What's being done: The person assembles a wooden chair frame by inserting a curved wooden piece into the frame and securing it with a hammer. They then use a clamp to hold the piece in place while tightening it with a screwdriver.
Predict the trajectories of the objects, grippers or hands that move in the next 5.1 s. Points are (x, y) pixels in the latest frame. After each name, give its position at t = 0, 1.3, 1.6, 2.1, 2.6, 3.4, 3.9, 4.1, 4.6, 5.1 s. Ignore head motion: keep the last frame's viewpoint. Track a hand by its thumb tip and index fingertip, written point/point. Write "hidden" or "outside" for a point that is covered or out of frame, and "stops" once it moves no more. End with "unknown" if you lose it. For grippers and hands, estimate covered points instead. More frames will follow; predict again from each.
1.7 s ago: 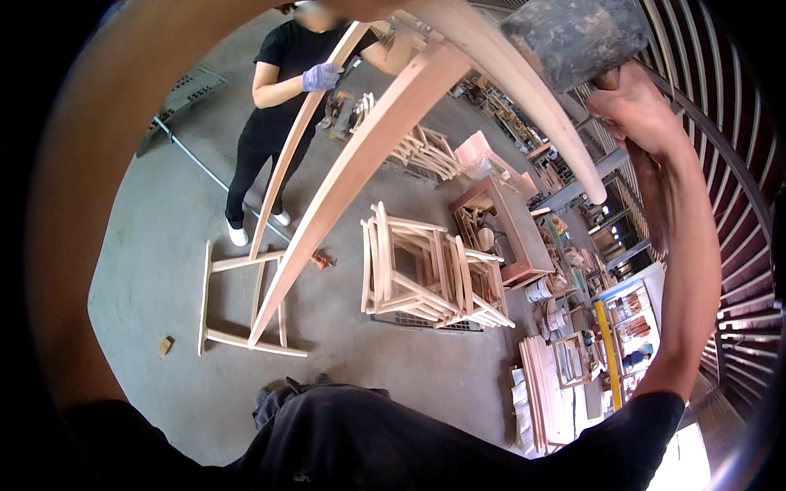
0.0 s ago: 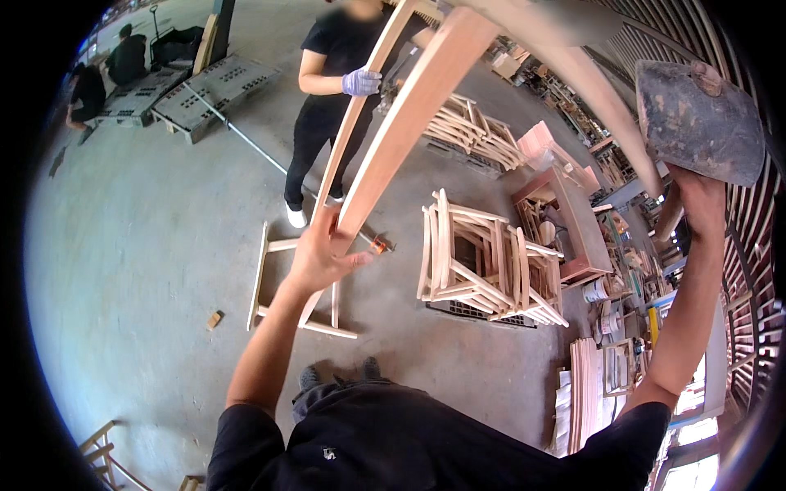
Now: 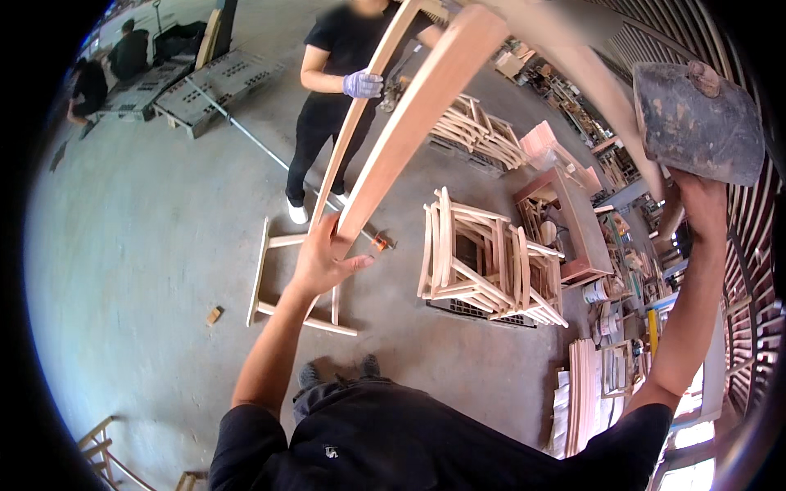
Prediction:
long wooden chair frame: (377, 178) (342, 246) (278, 292) (278, 327) (278, 353) (243, 318) (258, 330) (256, 325) (256, 343) (290, 243)
black rubber mallet: (696, 129) (568, 279) (425, 339) (370, 368) (392, 471) (406, 453) (432, 416) (433, 413) (434, 400) (511, 309)
left hand: (372, 259)/(345, 215) (295, 251)/(292, 242) (234, 279)/(232, 269) (233, 291)/(230, 285) (246, 322)/(242, 311) (352, 372)/(341, 371) (354, 379)/(337, 371) (350, 379)/(333, 372) (329, 380)/(298, 371) (370, 296)/(344, 284)
right hand: (678, 159)/(682, 142) (562, 272)/(569, 262) (422, 331)/(436, 324) (355, 372)/(370, 364) (366, 466)/(372, 465) (395, 459)/(398, 463) (428, 433)/(429, 437) (433, 429)/(434, 432) (447, 425)/(449, 427) (502, 180)/(525, 161)

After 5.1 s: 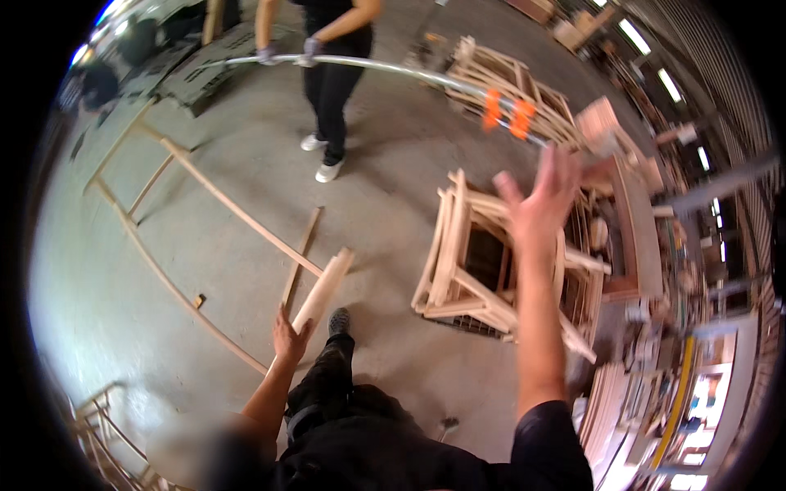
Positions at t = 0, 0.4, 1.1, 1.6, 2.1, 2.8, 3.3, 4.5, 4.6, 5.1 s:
long pipe clamp with orange jaws: (387, 68) (345, 66) (316, 134) (316, 143) (309, 193) (291, 217) (271, 211) (271, 219) (272, 220) (277, 224)
left hand: (310, 323)/(282, 303) (260, 198)/(240, 195) (435, 235)/(433, 224) (415, 256)/(417, 249) (387, 268)/(385, 267) (342, 276)/(346, 276) (351, 274)/(349, 274) stops
right hand: (505, 187)/(553, 156) (525, 157)/(532, 159) (480, 265)/(484, 262) (438, 247)/(440, 252) (399, 273)/(399, 275) (353, 288)/(353, 287) (347, 289)/(349, 291) (364, 305)/(367, 300) stops

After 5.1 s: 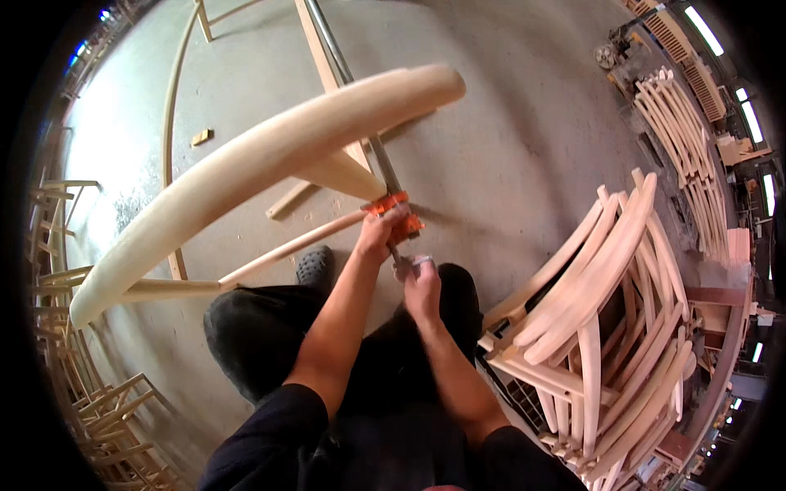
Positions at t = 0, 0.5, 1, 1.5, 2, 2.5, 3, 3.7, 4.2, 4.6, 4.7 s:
long pipe clamp with orange jaws: (340, 61) (342, 66) (343, 49) (343, 64) (339, 59) (341, 66) (342, 65) (354, 76) (350, 79) stops
right hand: (406, 268)/(408, 267) (414, 265)/(415, 267) (415, 266)/(429, 258) (397, 275)/(401, 270) (427, 269)/(426, 260) (420, 266)/(415, 269) (422, 267)/(421, 266) (399, 282)/(397, 280) (411, 272)/(405, 264) (405, 278)/(397, 273) (397, 278)/(389, 286)

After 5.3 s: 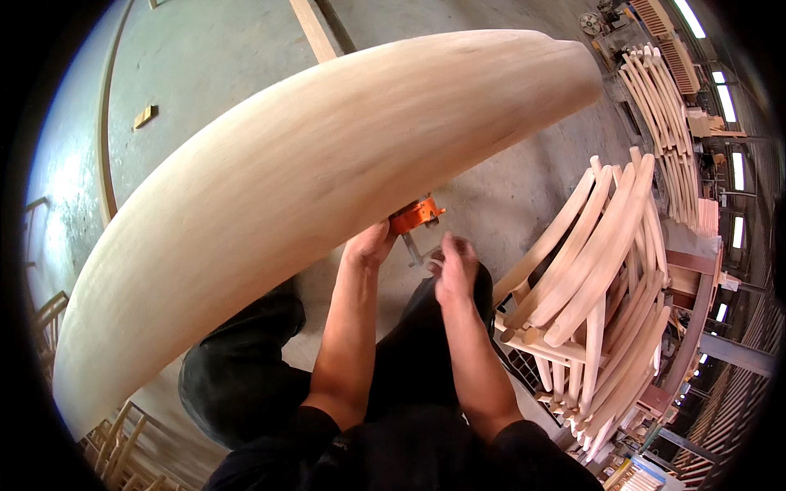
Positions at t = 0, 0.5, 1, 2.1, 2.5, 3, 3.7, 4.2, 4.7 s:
long wooden chair frame: (316, 34) (316, 34) (316, 34) (305, 55) (282, 20) stops
long pipe clamp with orange jaws: (415, 215) (372, 87) (367, 84) (312, 63) (325, 45) (365, 50) (345, 52) (345, 15) (336, 11)
left hand: (386, 182)/(407, 175) (433, 225)/(431, 206) (501, 339)/(419, 24) (199, 309)/(172, 162) (347, 140)/(410, 108) (339, 151)/(356, 126) (341, 153)/(348, 125) (359, 163)/(353, 130) (354, 160)/(359, 132)
right hand: (446, 231)/(441, 245) (400, 289)/(409, 272) (430, 242)/(421, 245) (398, 254)/(387, 266) (412, 235)/(400, 239) (417, 274)/(403, 273) (412, 261)/(401, 257) (398, 229)/(425, 222) (409, 224)/(416, 233)

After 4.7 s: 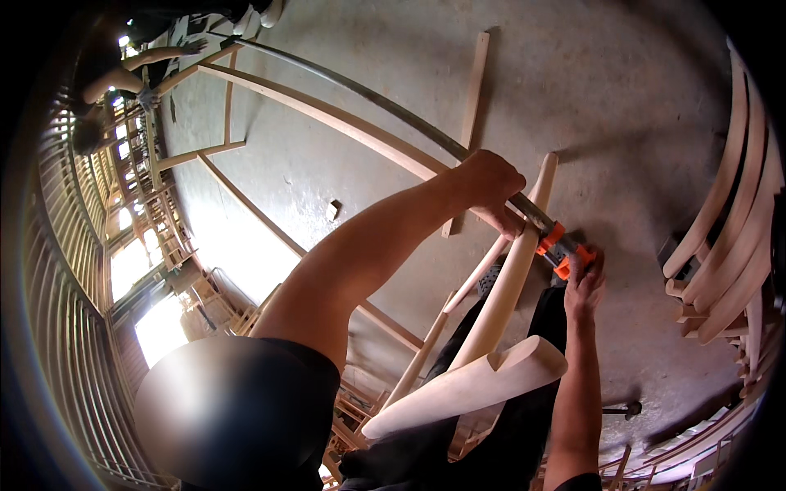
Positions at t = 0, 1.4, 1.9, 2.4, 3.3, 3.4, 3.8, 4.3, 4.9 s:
long pipe clamp with orange jaws: (387, 106) (378, 118) (394, 124) (396, 127) (398, 127) (398, 129) (379, 122) (372, 117) (378, 123)
left hand: (507, 236)/(500, 194) (496, 211)/(473, 173) (488, 197)/(470, 163) (467, 206)/(459, 175) (466, 207)/(458, 177) (465, 209)/(456, 178) (476, 212)/(460, 178) (474, 212)/(462, 178) (499, 195)/(472, 171)
right hand: (572, 251)/(584, 247) (582, 252)/(592, 246) (567, 238)/(580, 242) (578, 241)/(586, 242) (575, 286)/(579, 271) (579, 286)/(581, 273) (582, 252)/(583, 241) (576, 280)/(559, 282) (578, 304)/(581, 308)

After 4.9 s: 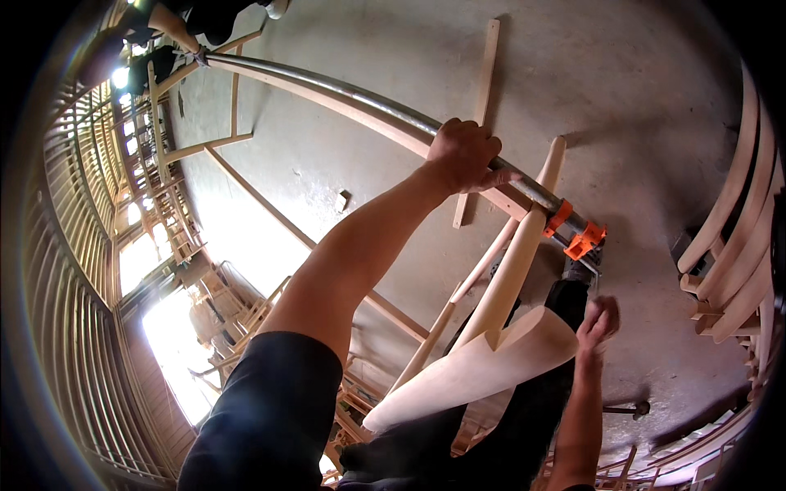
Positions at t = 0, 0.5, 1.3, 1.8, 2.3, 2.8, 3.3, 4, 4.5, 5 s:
long pipe clamp with orange jaws: (387, 107) (402, 113) (410, 118) (413, 116) (408, 121) (410, 114) (411, 123) (411, 118) (414, 125) (415, 130)
left hand: (513, 182)/(485, 157) (509, 166)/(483, 155) (509, 166)/(488, 157) (508, 161)/(487, 153) (505, 163)/(486, 155) (500, 156)/(481, 152) (500, 164)/(488, 157) (502, 160)/(487, 153) (502, 163)/(490, 155) (502, 168)/(490, 158)
right hand: (593, 299)/(596, 303) (596, 242)/(593, 241) (597, 261)/(593, 290) (595, 266)/(602, 262) (597, 229)/(590, 236) (583, 264)/(597, 253) (598, 262)/(592, 295) (598, 272)/(596, 260) (595, 237)/(592, 249) (588, 254)/(605, 249)

